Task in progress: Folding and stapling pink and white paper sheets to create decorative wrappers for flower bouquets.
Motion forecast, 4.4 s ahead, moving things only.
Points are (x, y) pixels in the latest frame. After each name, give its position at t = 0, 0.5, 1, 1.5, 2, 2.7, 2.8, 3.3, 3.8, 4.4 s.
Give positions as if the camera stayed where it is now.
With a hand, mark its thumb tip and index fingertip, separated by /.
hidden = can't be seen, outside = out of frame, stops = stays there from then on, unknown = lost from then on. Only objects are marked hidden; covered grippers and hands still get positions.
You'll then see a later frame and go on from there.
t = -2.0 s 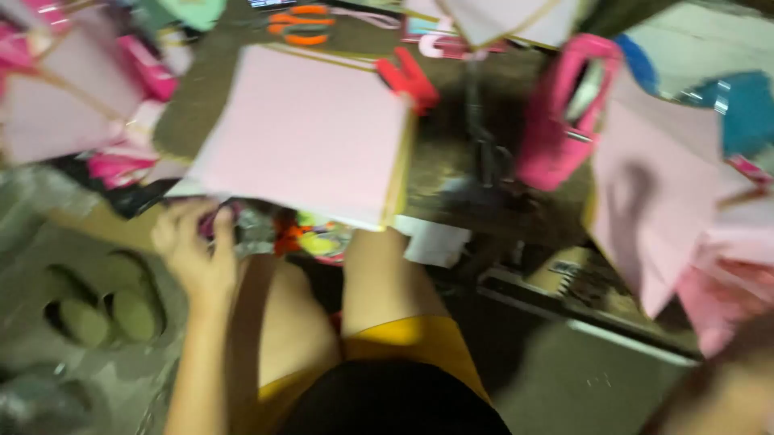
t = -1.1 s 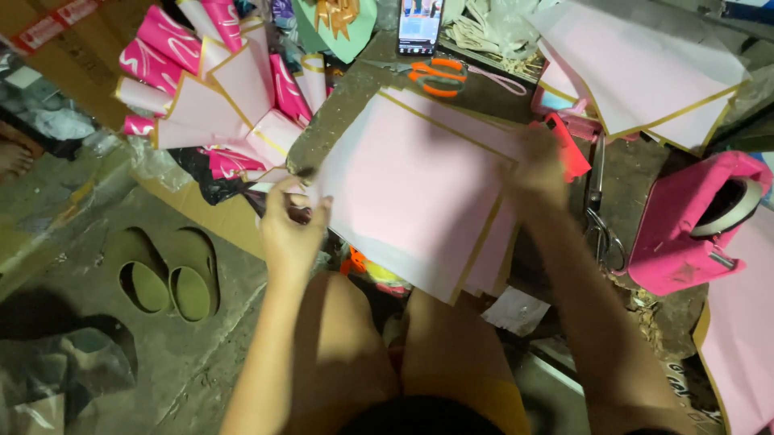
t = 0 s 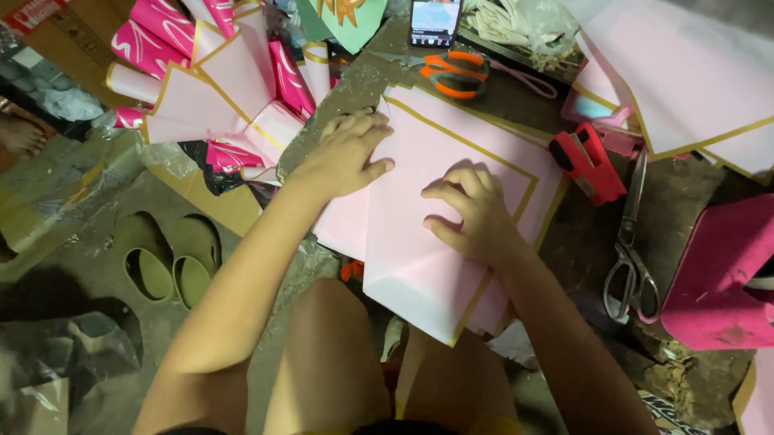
pink gold-edged paper sheet: (438, 215) (436, 222) (451, 240) (454, 239) (455, 238) (459, 238) (455, 238) (433, 257) stops
left hand: (390, 166)/(390, 136) (391, 174)/(386, 127) (416, 193)/(412, 132) (420, 192)/(411, 121) (425, 192)/(411, 121) (425, 195)/(409, 123) (424, 195)/(408, 122) (411, 195)/(409, 124) (422, 184)/(409, 124) (416, 186)/(403, 112)
right hand: (424, 220)/(424, 197) (425, 226)/(424, 206) (448, 248)/(448, 225) (453, 246)/(455, 228) (468, 230)/(473, 239) (520, 183)/(527, 191) (503, 194)/(507, 208) (425, 249)/(424, 206) (432, 258)/(423, 219) (428, 216)/(469, 213)

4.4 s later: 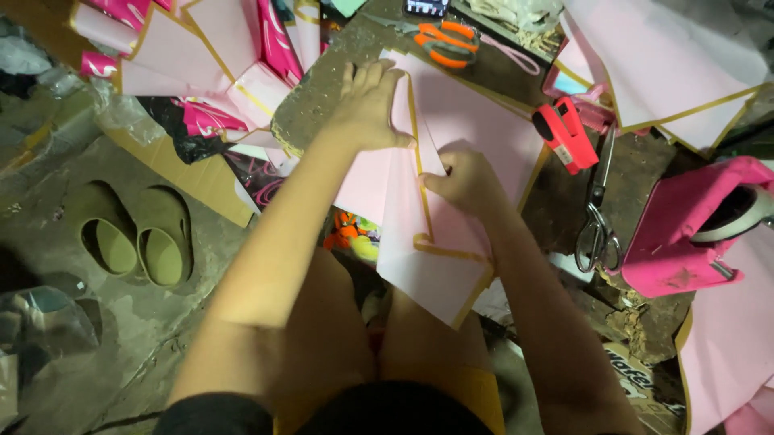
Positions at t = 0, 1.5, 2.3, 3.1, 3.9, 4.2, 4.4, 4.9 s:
red stapler: (565, 134) (565, 134) (565, 134) (565, 134) (565, 134) (562, 120) (553, 171) (456, 302)
pink gold-edged paper sheet: (429, 217) (347, 392) (342, 394) (325, 388) (315, 357) (294, 368) stops
left hand: (414, 147)/(404, 72) (402, 364)/(396, 321) (407, 342)/(414, 330) (398, 324)/(407, 306) (404, 302)/(394, 296) (399, 314)/(384, 282) (405, 311)/(382, 267) (415, 319)/(400, 270)
right hand: (424, 177)/(465, 173) (385, 321)/(394, 310) (417, 279)/(425, 288) (407, 303)/(403, 299) (519, 130)/(552, 115) (554, 133)/(610, 93) (573, 136)/(546, 208) (471, 289)/(450, 281)

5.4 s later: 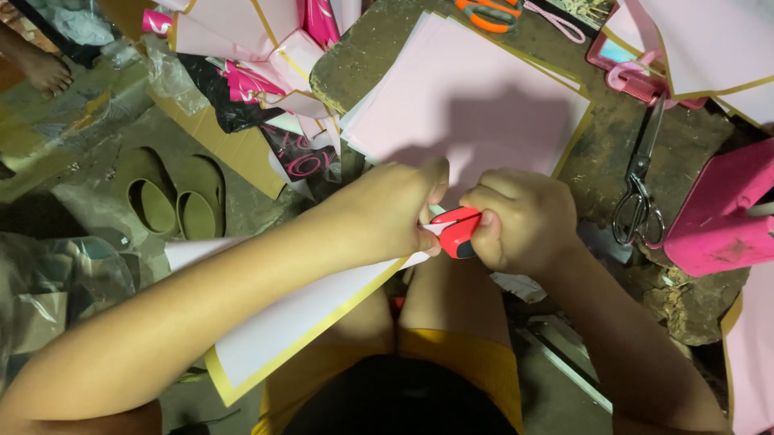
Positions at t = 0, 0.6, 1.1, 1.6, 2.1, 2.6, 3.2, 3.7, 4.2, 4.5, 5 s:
red stapler: (466, 230) (515, 134) (524, 128) (524, 128) (616, 90) (615, 114) stops
pink gold-edged paper sheet: (296, 302) (361, 262) (705, 151) (714, 119) stops
pink gold-edged paper sheet: (466, 115) (466, 115) (466, 115) (466, 115) (469, 116) (463, 118) (472, 120) (464, 132) (471, 134) (463, 140) (465, 138)
left hand: (433, 247)/(431, 206) (441, 195)/(417, 162) (424, 157)/(417, 150) (382, 128)/(360, 110) (336, 103)/(338, 102) (346, 111)/(335, 113) (472, 141)/(461, 135) (444, 85)/(447, 62) (446, 79)/(448, 52) (448, 80)/(447, 50) (447, 82)/(448, 45)
right hand: (486, 209)/(480, 221) (483, 149)/(511, 109) (773, 143)/outside (506, 170)/(528, 91) (600, 115)/(638, 73) (478, 105)/(481, 88) (470, 94)/(464, 80) (479, 115)/(454, 105) (477, 119)/(459, 112) (529, 107)/(553, 101) (536, 108)/(536, 112)

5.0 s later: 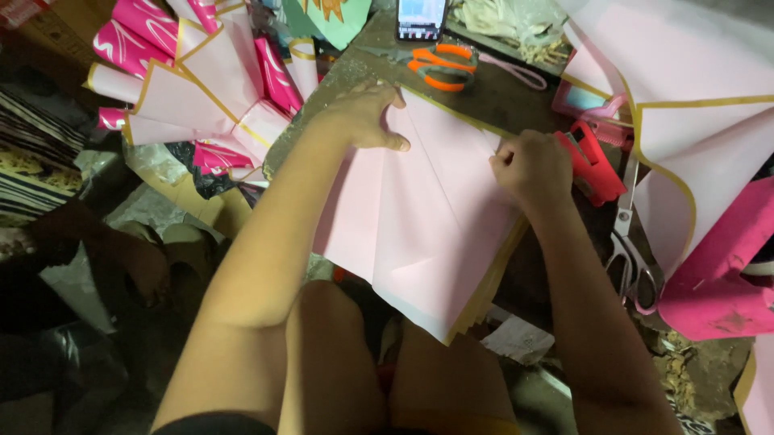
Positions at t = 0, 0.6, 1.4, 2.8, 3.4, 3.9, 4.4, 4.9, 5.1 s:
pink gold-edged paper sheet: (426, 215) (419, 219) (408, 226) outside outside outside outside outside outside
left hand: (404, 151)/(402, 111) (404, 147)/(395, 86) (398, 137)/(392, 103) (372, 371)/(371, 384) outside/(362, 432) (355, 416)/(373, 391) (348, 402)/(367, 381) (374, 377)/(376, 370) (368, 375)/(354, 381)
right hand: (503, 160)/(504, 164) (437, 181)/(438, 154) (414, 214)/(400, 182) (449, 299)/(430, 289) (344, 401)/(360, 395) (373, 356)/(380, 355) (359, 382)/(356, 377) (380, 362)/(384, 362) (524, 158)/(545, 150)

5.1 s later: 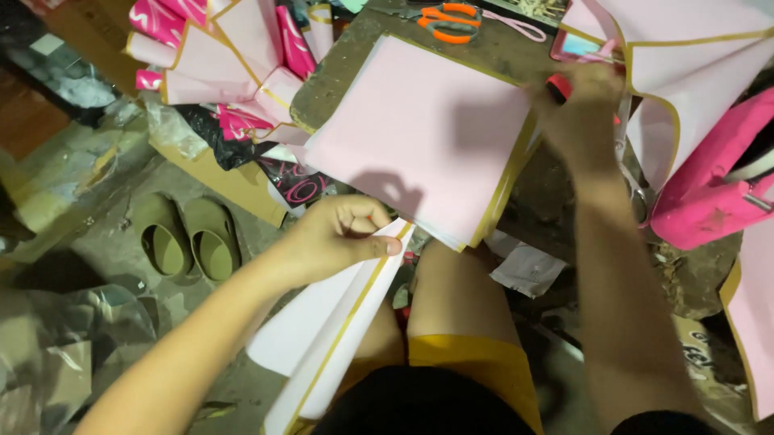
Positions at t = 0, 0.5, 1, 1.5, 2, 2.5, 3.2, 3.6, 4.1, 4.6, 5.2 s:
red stapler: (566, 89) (551, 90) (436, 241) (424, 229) (493, 128) (493, 128) (493, 128) (493, 128) (483, 123) (572, 91) (578, 104)
pink gold-edged paper sheet: (333, 320) (309, 312) (283, 327) (293, 325) (400, 221) (583, 241) (707, 166) (738, 75) (703, 52) stops
left hand: (400, 246)/(388, 252) (389, 259)/(385, 211) (399, 264)/(390, 213) (396, 250)/(389, 223) (352, 129)/(330, 122) (394, 166)/(393, 157) (377, 218)/(375, 209) (359, 227)/(359, 222) (352, 153)/(327, 147) (334, 148)/(320, 135) (325, 114)/(317, 116)
right hand: (531, 82)/(550, 73) (562, 90)/(591, 37) (439, 212)/(431, 237) (430, 206)/(420, 212) (442, 220)/(445, 164) (628, 272)/(653, 247) (750, 189)/outside outside (467, 142)/(486, 94) (550, 97)/(602, 85) (451, 123)/(452, 98)

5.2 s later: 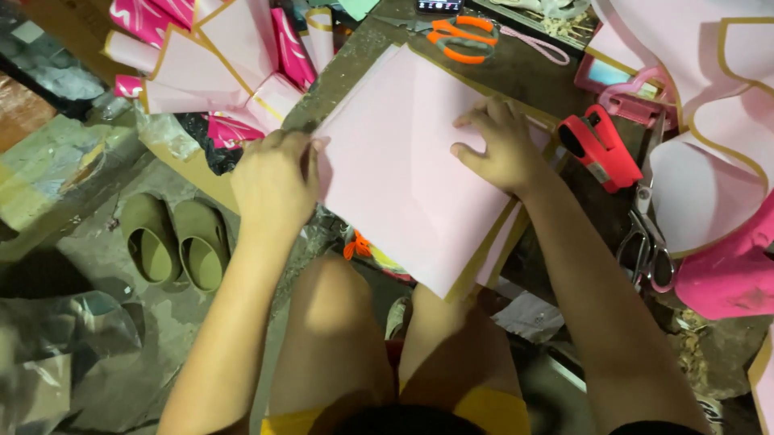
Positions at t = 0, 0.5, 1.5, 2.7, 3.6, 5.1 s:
pink gold-edged paper sheet: (423, 169) (429, 168) (426, 177) (417, 182) (416, 181) (407, 188)
left hand: (316, 147)/(308, 148) (352, 148)/(339, 149) (410, 116)/(407, 84) (414, 122)/(405, 66) (412, 122)/(400, 70) (405, 95)/(401, 69)
right hand: (457, 152)/(459, 126) (457, 155)/(457, 130) (462, 148)/(427, 150) (495, 133)/(509, 134) (461, 127)/(473, 109) (420, 179)/(404, 154)

